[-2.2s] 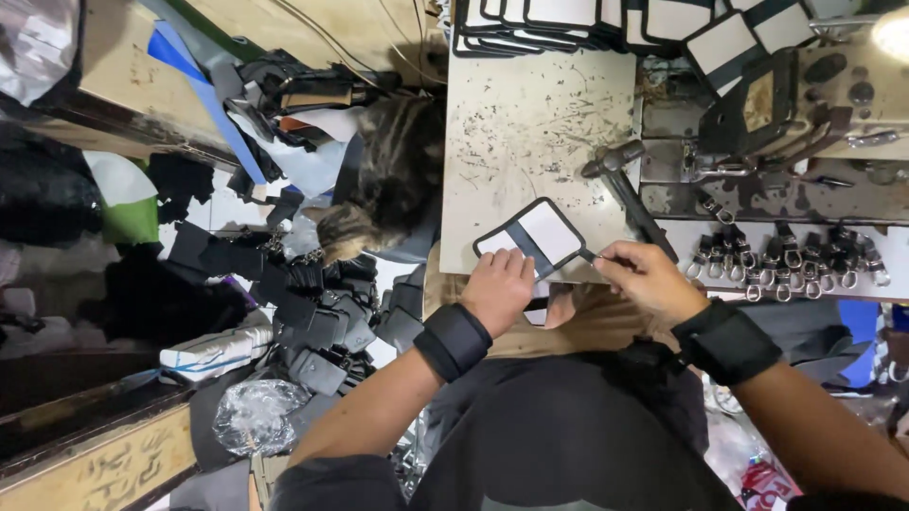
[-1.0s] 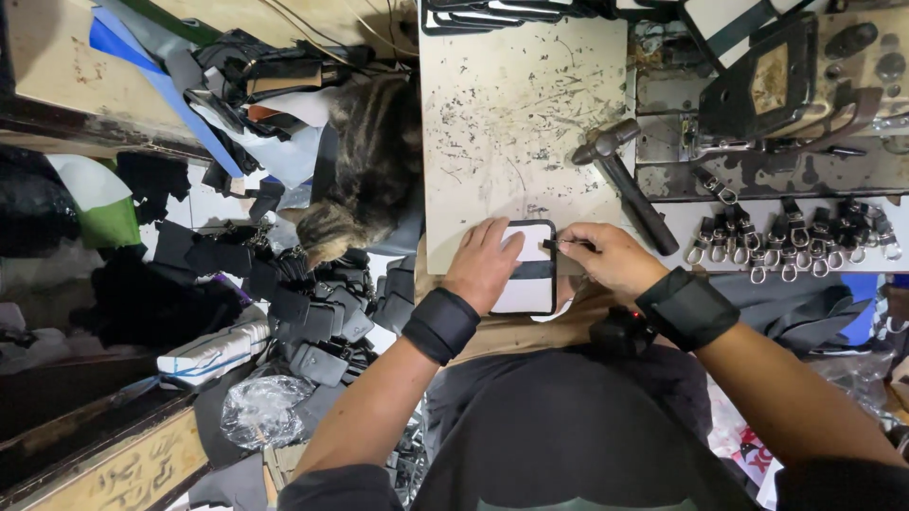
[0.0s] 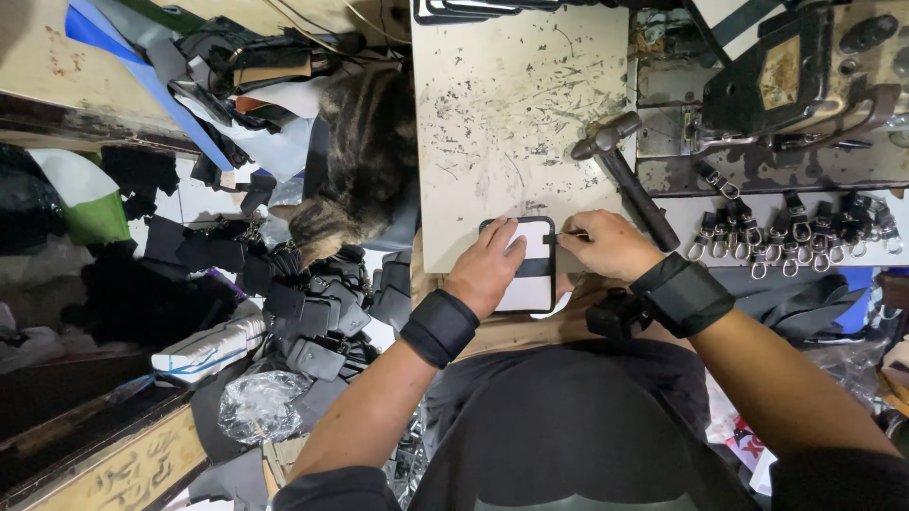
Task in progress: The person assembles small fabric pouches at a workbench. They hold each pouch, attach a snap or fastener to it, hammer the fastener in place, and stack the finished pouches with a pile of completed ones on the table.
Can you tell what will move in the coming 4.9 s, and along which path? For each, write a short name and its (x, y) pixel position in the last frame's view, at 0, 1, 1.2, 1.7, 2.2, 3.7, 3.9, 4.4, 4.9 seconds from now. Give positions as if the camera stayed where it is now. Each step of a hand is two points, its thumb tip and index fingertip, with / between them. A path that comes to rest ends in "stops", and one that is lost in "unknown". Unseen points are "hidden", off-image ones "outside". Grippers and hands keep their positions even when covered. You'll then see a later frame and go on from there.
black pouch with white striped lining: (517, 265) (517, 265) (516, 266) (515, 264) (515, 262) (500, 215) (501, 215) (500, 211) (500, 204)
ball-peen hammer with black handle: (622, 176) (622, 176) (622, 176) (622, 176) (622, 176) (622, 176) (622, 176) (622, 162) (577, 236)
left hand: (511, 255)/(522, 241) (509, 256)/(523, 241) (513, 256)/(525, 241) (515, 257)/(540, 237) (518, 253)/(543, 236) (513, 265)/(531, 242) (512, 266)/(532, 242) (508, 261)/(526, 240) (512, 240)/(520, 220)
right hand: (558, 237)/(563, 238) (553, 240)/(563, 240) (552, 240)/(564, 241) (556, 240)/(560, 237) (559, 239)/(563, 236) (561, 251)/(558, 233) (561, 252)/(559, 237) (624, 197)/(642, 168) (584, 258)/(598, 246)

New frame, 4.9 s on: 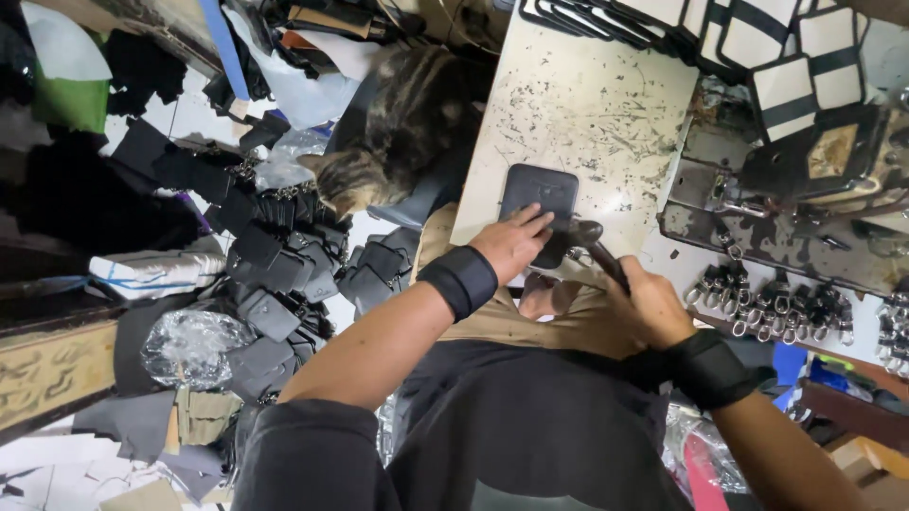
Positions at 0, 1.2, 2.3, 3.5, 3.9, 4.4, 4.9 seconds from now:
black pouch with white striped lining: (537, 214) (544, 213) (557, 202) (548, 217) (550, 221) (547, 213) (539, 219)
ball-peen hammer with black handle: (606, 263) (600, 276) (650, 207) (661, 222) stops
left hand: (537, 251)/(550, 235) (532, 262)/(554, 219) (555, 229)/(561, 198) (599, 186)/(572, 167) (587, 193)/(558, 173) (571, 194)/(547, 161) (549, 209)/(533, 165)
right hand: (607, 284)/(621, 279) (603, 300)/(613, 276) (658, 244)/(667, 221) (563, 273)/(571, 227) (564, 272)/(574, 227) (563, 269)/(574, 230) (566, 271)/(570, 233)

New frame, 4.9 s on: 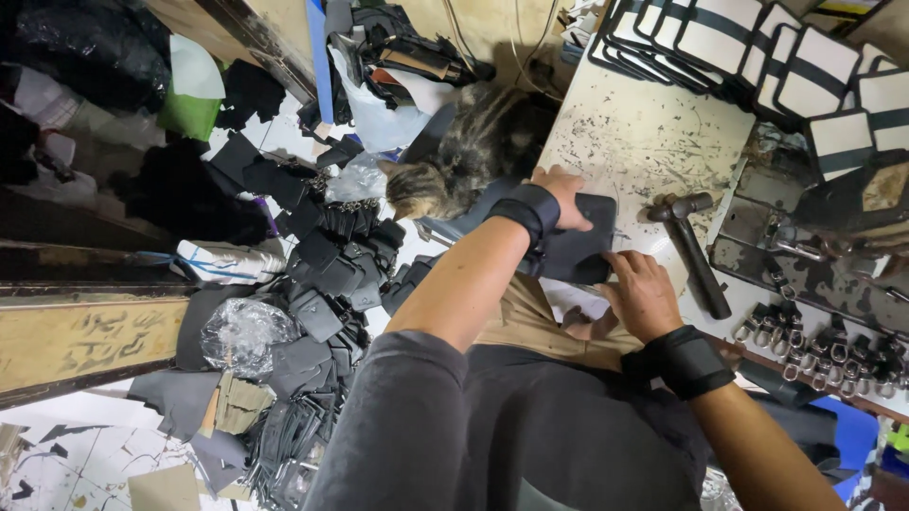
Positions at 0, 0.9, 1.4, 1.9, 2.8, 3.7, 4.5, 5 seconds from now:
black pouch with white striped lining: (578, 238) (562, 253) (542, 238) (398, 279) hidden hidden hidden hidden
metal snap hook with black tab: hidden (614, 272) (587, 243) hidden hidden hidden hidden hidden
metal snap hook with black tab: hidden hidden hidden hidden hidden outside (847, 362) (746, 331)
left hand: (589, 229)/(577, 191) (552, 221)/(555, 209) (529, 223)/(531, 213) (372, 272)/(370, 259) (585, 278)/(594, 250) (583, 291)/(587, 264) (639, 230)/(647, 205) (684, 114)/(668, 89)
right hand: (599, 290)/(607, 254) (624, 285)/(630, 266) (635, 279)/(641, 258) (641, 280)/(650, 263) (856, 385)/(857, 390) (905, 411)/outside (852, 370)/(847, 354) (746, 341)/(753, 339)

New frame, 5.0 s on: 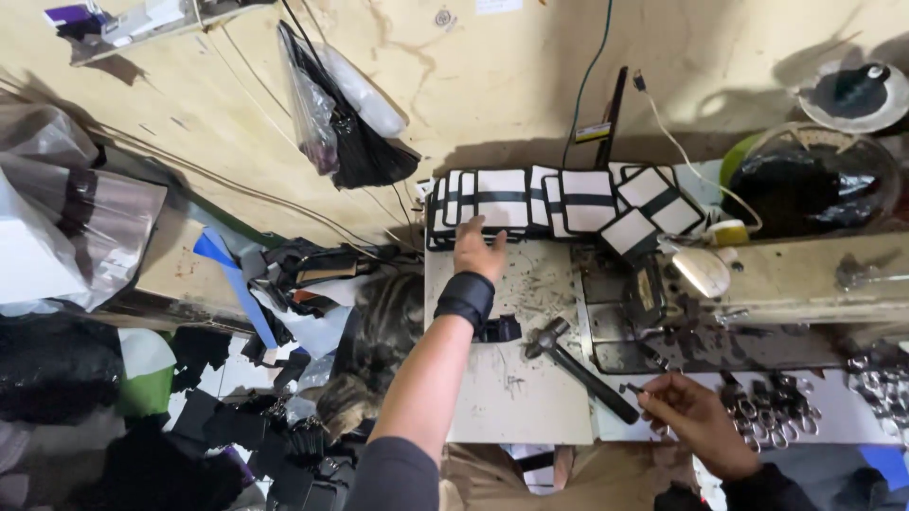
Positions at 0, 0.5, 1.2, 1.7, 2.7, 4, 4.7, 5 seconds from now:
black pouch with white striped lining: (501, 197) (501, 197) (510, 196) (517, 193) (477, 404) (489, 392) (496, 399) (497, 412)
metal snap hook with black tab: (638, 392) (639, 394) (640, 397) (640, 398) (594, 401) (561, 383) stops
left hand: (501, 231)/(483, 217) (501, 222)/(470, 216) (498, 227)/(478, 218) (502, 231)/(472, 213) (488, 364)/(487, 350) (480, 389)/(479, 360) (481, 392)/(475, 360) (485, 408)/(492, 401)
right hand: (642, 401)/(647, 396) (643, 402)/(647, 397) (639, 403)/(639, 395) (638, 404)/(634, 395) (589, 407)/(590, 389) (561, 388)/(560, 374) stops

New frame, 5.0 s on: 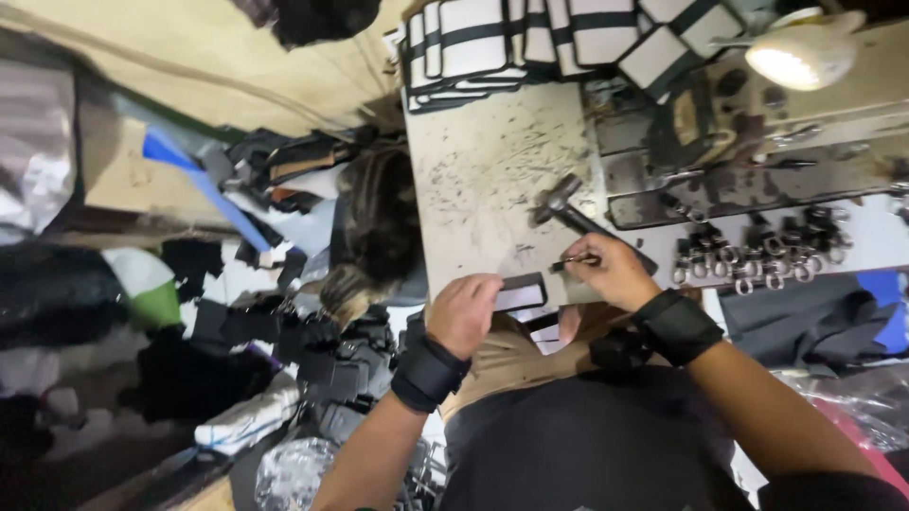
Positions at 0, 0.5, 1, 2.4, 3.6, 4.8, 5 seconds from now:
metal snap hook with black tab: (572, 263) (575, 261) (579, 259) (538, 250) stops
left hand: (495, 294)/(501, 286) (508, 332)/(510, 331) (494, 289)/(497, 269) (499, 286)/(516, 265) (498, 288)/(517, 263) (507, 286)/(524, 260) (511, 279)/(522, 258)
right hand: (570, 266)/(568, 252) (572, 269)/(573, 255) (577, 263)/(576, 248) (539, 255)/(535, 242) stops

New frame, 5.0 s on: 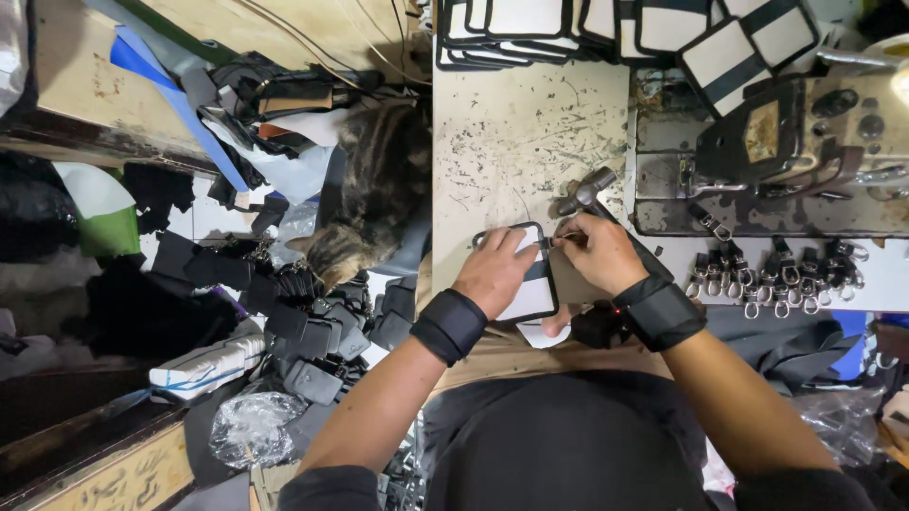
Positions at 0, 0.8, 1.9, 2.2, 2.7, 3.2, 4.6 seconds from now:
ball-peen hammer with black handle: (616, 224) (616, 224) (616, 224) (616, 224) (616, 224) (616, 224) (560, 285)
black pouch with white striped lining: (517, 274) (517, 241) (501, 234) stops
metal snap hook with black tab: (560, 241) (563, 215) (558, 252) stops
left hand: (520, 267)/(536, 248) (516, 221)/(521, 207) (523, 278)/(530, 265) (519, 281)/(535, 263) (515, 283)/(538, 261) (517, 286)/(540, 261) (517, 277)/(513, 248)
right hand: (560, 243)/(560, 233) (575, 213)/(574, 201) (583, 250)/(583, 236) (567, 262)/(563, 244) (561, 265)/(550, 248) (570, 251)/(566, 240) (569, 288)/(580, 266)

